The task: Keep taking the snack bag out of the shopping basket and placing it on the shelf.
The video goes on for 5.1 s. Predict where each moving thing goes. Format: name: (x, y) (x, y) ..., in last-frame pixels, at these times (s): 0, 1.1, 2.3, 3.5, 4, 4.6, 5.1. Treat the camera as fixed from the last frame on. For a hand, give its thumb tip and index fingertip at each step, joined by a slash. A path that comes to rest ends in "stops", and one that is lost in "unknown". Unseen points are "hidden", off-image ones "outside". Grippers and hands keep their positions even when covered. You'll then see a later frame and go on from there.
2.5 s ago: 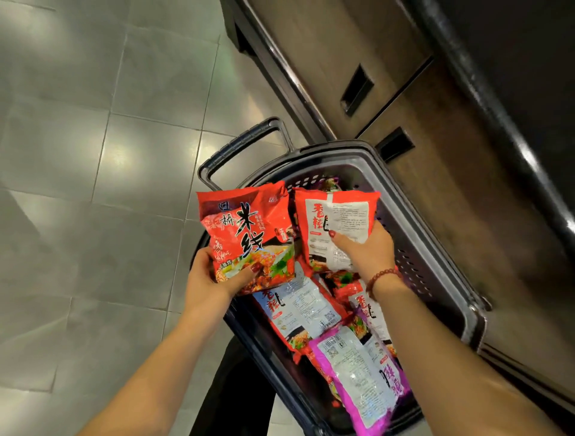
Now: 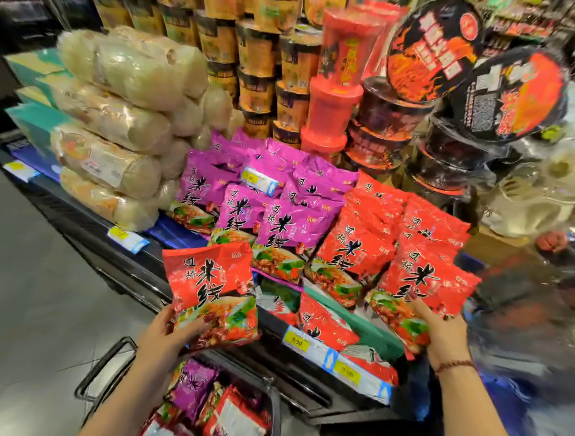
red rice noodle bag: (422, 292) (407, 294) (422, 289) (413, 291) (406, 279) (412, 279) (412, 279)
red rice noodle bag: (212, 295) (259, 300) (397, 334) (389, 341) (396, 346) (389, 339) (386, 342)
left hand: (212, 326)/(202, 302) (259, 330)/(245, 304) (361, 347)/(366, 277) (362, 361)/(393, 314) (388, 355)/(398, 340) (380, 331)/(394, 302) (372, 326)/(382, 300)
right hand: (415, 296)/(419, 292) (377, 297)/(390, 268) (389, 352)/(447, 316) (413, 297)/(447, 287) (408, 286)/(443, 268) (389, 326)/(407, 290) (383, 335)/(405, 294)

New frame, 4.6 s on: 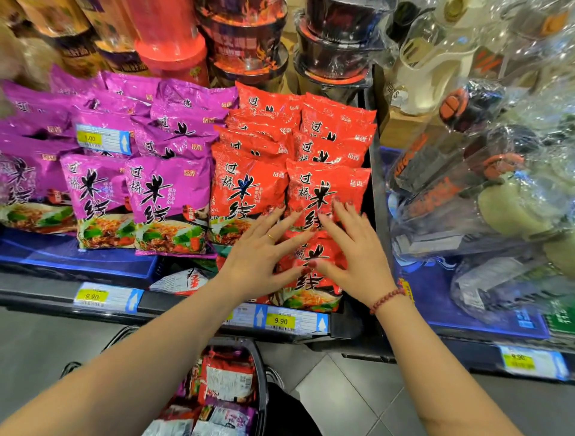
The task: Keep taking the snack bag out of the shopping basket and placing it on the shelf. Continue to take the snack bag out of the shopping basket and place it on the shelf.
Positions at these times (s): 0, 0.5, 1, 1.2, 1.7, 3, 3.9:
red rice noodle bag: (311, 271) (322, 267) stops
red rice noodle bag: (169, 424) (169, 424) (169, 424) (169, 424) (169, 424) (169, 424) (128, 419)
red rice noodle bag: hidden hidden (125, 420) (125, 420) (125, 420) outside outside
left hand: (303, 265)/(311, 228) (292, 264)/(299, 231) (62, 380)/(66, 346) outside/(21, 420) outside outside outside
right hand: (310, 256)/(321, 211) (309, 267)/(320, 215) (155, 384)/(161, 340) (133, 417)/(138, 380) (201, 390)/(205, 366) (101, 428)/outside outside/(121, 411)

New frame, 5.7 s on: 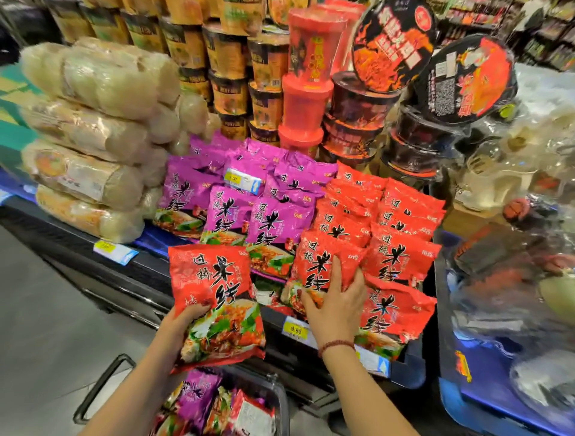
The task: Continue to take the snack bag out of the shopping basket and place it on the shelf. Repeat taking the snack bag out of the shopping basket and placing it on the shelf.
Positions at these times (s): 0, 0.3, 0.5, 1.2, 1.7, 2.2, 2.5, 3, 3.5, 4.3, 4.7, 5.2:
red rice noodle bag: (322, 271) (322, 271) (320, 287) stops
red rice noodle bag: hidden (221, 302) (233, 297) (283, 273) (348, 230) (368, 164) (378, 138) (372, 150) stops
right hand: (302, 293)/(335, 258) (301, 276)/(313, 245) (300, 292)/(307, 270) (318, 271)/(327, 247) (347, 249)/(373, 219) (364, 189)/(392, 155) (368, 169)/(400, 126) (364, 184)/(388, 142) (343, 194)/(358, 165) (163, 390)/(163, 352) outside/(164, 404) outside/(163, 408)

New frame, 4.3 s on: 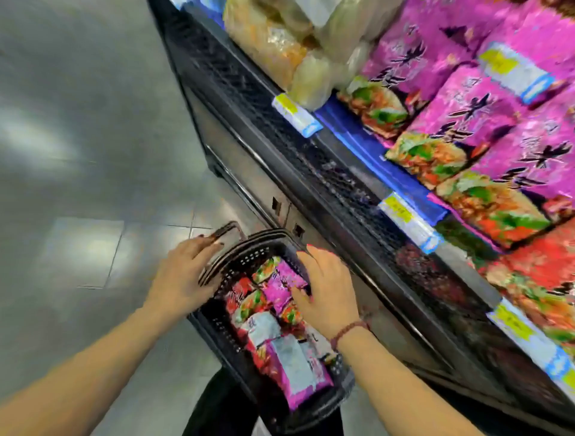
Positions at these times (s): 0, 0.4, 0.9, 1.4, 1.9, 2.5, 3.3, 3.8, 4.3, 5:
red rice noodle bag: (244, 302) (244, 302) (236, 308) (241, 291) (239, 297) (209, 324) (200, 319) (205, 267) (359, 237) outside
red rice noodle bag: (261, 331) (261, 331) (261, 331) (261, 331) (261, 331) (248, 318) (259, 300) (321, 289) (470, 264) outside
left hand: (222, 278)/(219, 255) (204, 321)/(191, 294) (203, 319)/(192, 294) (207, 317)/(191, 293) (235, 311)/(215, 281) (203, 336)/(191, 311) (194, 332)/(176, 306) (194, 289)/(162, 234) (336, 252)/(336, 178) outside
right hand: (294, 294)/(299, 258) (252, 314)/(258, 290) (233, 310)/(247, 288) (240, 299)/(246, 289) (246, 306)/(246, 299) (247, 342)/(257, 311) (256, 301)/(258, 288) unknown

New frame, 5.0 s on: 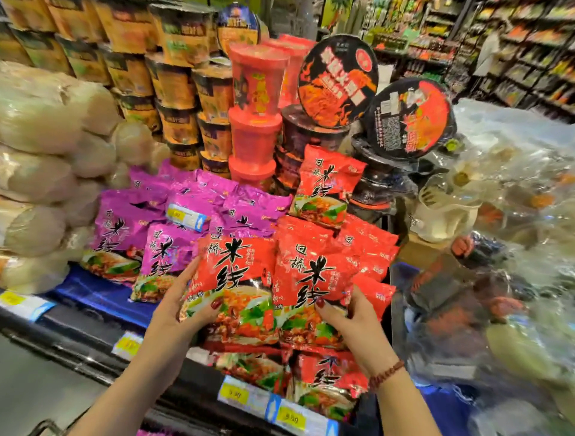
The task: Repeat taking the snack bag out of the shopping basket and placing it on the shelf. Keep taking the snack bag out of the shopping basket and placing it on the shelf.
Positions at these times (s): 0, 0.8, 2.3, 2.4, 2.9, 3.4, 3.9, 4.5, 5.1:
red rice noodle bag: (234, 289) (283, 227) (295, 224) (299, 223) (327, 193) (317, 192) stops
red rice noodle bag: (313, 289) (387, 190) (383, 198) stops
left hand: (226, 306)/(199, 255) (271, 241)/(250, 202) (283, 240)/(261, 198) (288, 241)/(269, 198) (290, 271)/(288, 233) (282, 292)/(284, 262) (270, 276)/(276, 249) (59, 384)/(68, 355) outside
right hand: (313, 302)/(322, 279) (387, 199)/(397, 188) (332, 208)/(340, 180) (308, 224)/(324, 185) (330, 203)/(355, 168) (303, 213)/(309, 179) (304, 209)/(313, 178) (129, 369)/(145, 325) outside

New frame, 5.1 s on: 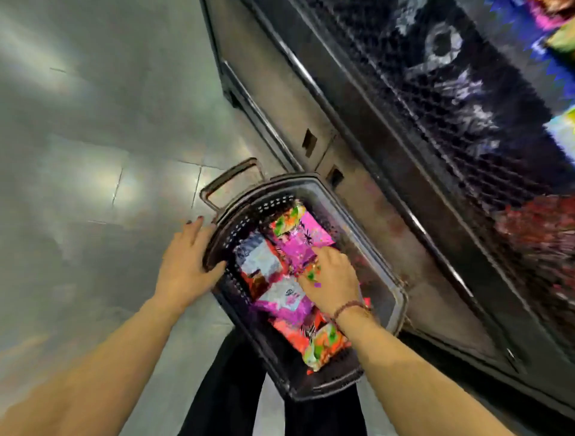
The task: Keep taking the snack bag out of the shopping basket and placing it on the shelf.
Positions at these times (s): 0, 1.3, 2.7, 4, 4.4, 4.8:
purple rice noodle bag: (286, 299) (264, 254) (214, 250) hidden hidden hidden
purple rice noodle bag: (299, 234) (299, 234) (317, 250) hidden outside outside
left hand: (225, 262)/(213, 228) (253, 273)/(258, 246) (214, 259)/(205, 253) unknown
right hand: (298, 277)/(313, 251) (279, 251)/(276, 247) (314, 247)/(324, 259) unknown

